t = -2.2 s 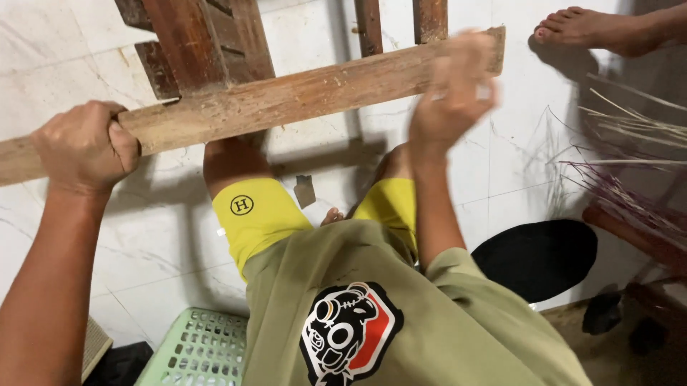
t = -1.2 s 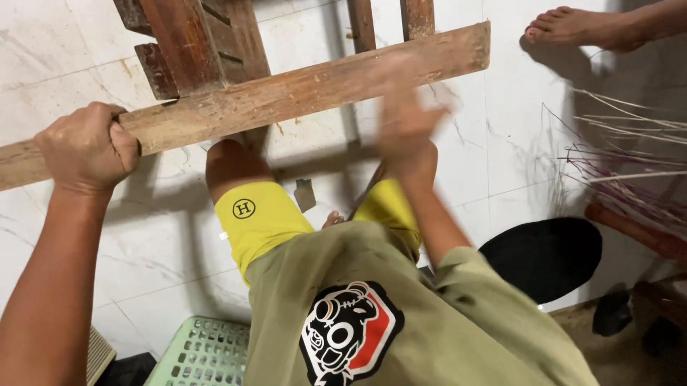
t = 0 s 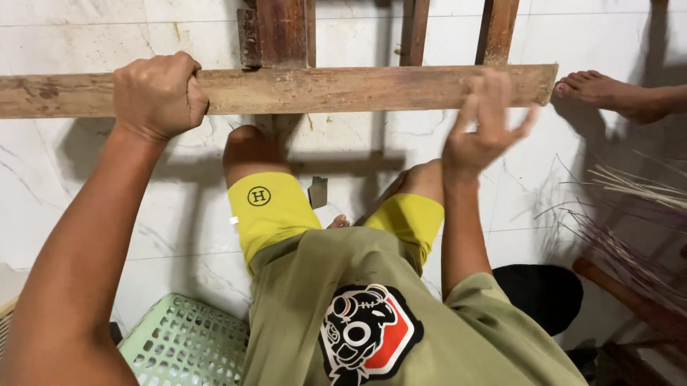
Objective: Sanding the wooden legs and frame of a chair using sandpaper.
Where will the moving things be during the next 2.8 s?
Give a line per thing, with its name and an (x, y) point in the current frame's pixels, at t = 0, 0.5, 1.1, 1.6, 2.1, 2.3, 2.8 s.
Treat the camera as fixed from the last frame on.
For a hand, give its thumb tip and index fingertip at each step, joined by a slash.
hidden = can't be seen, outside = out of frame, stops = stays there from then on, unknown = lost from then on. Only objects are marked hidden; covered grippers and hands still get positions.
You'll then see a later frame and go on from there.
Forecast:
right hand: (457, 95)/(468, 77) (400, 105)/(402, 83) (297, 131)/(296, 103) (300, 120)/(291, 102) (289, 118)/(283, 105) (353, 113)/(352, 95) (309, 119)/(308, 99)

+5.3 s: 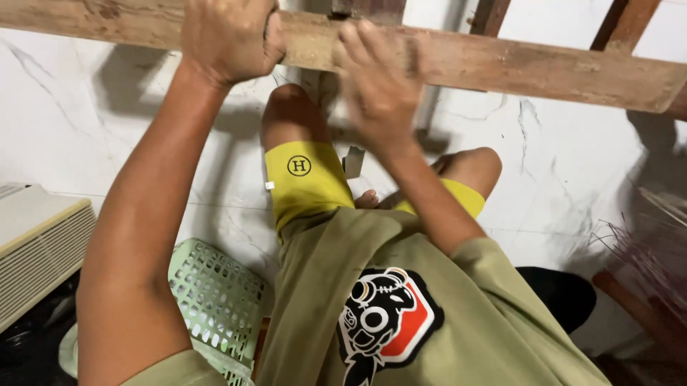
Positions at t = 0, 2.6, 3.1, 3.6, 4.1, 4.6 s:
folded piece of sandpaper: hidden hidden (315, 33) (279, 12) (261, 17) hidden
right hand: (353, 69)/(348, 44) (306, 47)/(298, 34) (308, 46)/(310, 30) (268, 27)/(274, 6) (254, 27)/(252, 6) (113, 24)/outside

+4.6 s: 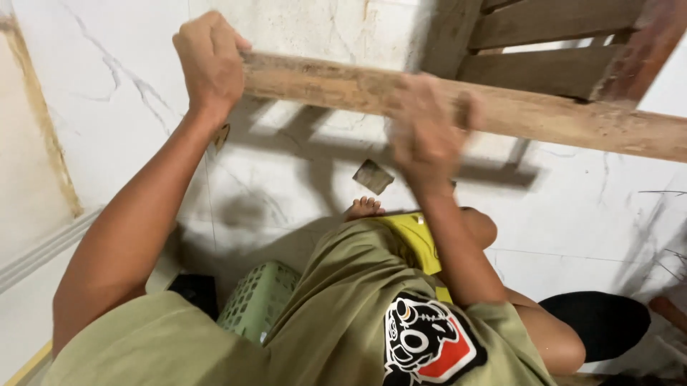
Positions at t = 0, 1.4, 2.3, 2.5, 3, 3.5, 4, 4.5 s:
folded piece of sandpaper: hidden hidden hidden (450, 97) (401, 104) (352, 105) hidden hidden
left hand: (221, 31)/(247, 53) (224, 30)/(245, 51) (224, 29)/(248, 50) (223, 30)/(248, 52) (219, 38)/(245, 53) (195, 45)/(236, 60) (188, 76)/(224, 63) (188, 88)/(217, 75)
right hand: (404, 110)/(400, 90) (354, 106)/(353, 89) (386, 109)/(378, 95) (428, 113)/(432, 95) (391, 121)/(386, 102) (341, 126)/(330, 107) (355, 123)/(312, 112) (261, 123)/(243, 99)

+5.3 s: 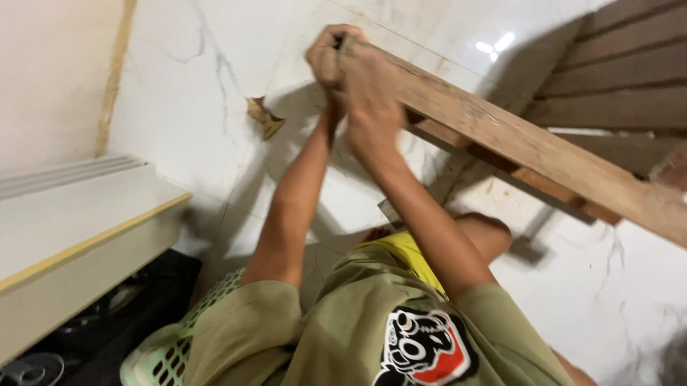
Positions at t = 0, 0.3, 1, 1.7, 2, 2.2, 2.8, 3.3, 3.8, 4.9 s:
folded piece of sandpaper: hidden hidden hidden hidden hidden hidden (465, 100) (489, 107) (502, 105) (447, 94)
right hand: (358, 101)/(365, 72) (460, 144)/(451, 109) (496, 138)/(536, 121) (429, 107)/(449, 79) (372, 102)/(399, 73) (367, 91)/(378, 58) (474, 108)/(466, 101) (473, 102)/(483, 95) (493, 100)/(497, 95) (462, 93)/(463, 89)

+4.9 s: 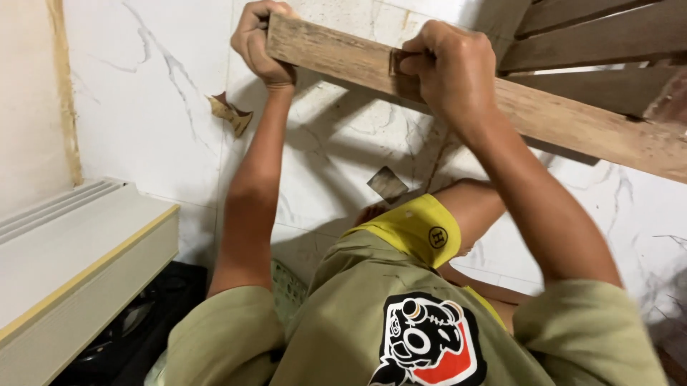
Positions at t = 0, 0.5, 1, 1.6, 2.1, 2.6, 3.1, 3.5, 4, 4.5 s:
folded piece of sandpaper: (400, 62) (449, 73) (406, 56) (392, 51) (375, 49) (357, 44) (377, 59) (407, 61) (510, 117) outside
left hand: (261, 27)/(284, 15) (259, 27)/(286, 15) (259, 26)/(284, 15) (258, 35)/(280, 20) (256, 37)/(280, 22) (252, 38)/(278, 22) (249, 36)/(275, 23) (255, 34)/(278, 19) (292, 10)/(296, 6) (346, 41)/(378, 3)
right hand: (417, 58)/(416, 54) (437, 72)/(445, 65) (395, 52)/(406, 50) (383, 50)/(390, 45) (366, 49)/(373, 45) (351, 51)/(353, 47) (373, 60)/(379, 54) (400, 68)/(404, 66) (515, 142)/(500, 120) outside

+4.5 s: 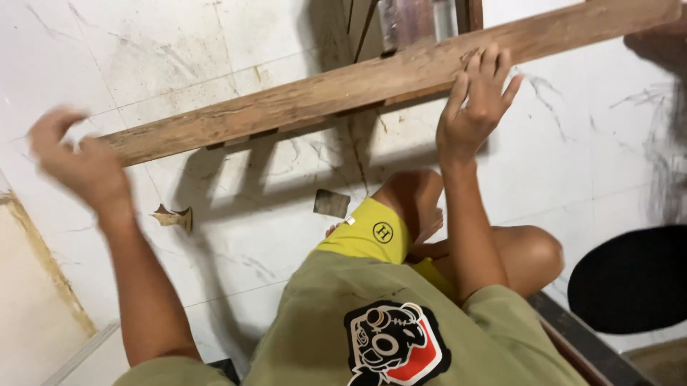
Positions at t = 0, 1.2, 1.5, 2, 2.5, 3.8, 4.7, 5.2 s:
folded piece of sandpaper: (472, 59) (483, 8) outside outside outside outside outside outside
left hand: (95, 145)/(86, 113) (349, 20)/(353, 33) (350, 26)/(349, 43) (342, 19)/(342, 34) (340, 23)/(340, 32) (333, 13)/(342, 20) (341, 27)/(343, 33) (337, 26)/(340, 34)
right hand: (466, 74)/(475, 53) (470, 27)/(479, 2) outside outside outside outside outside outside

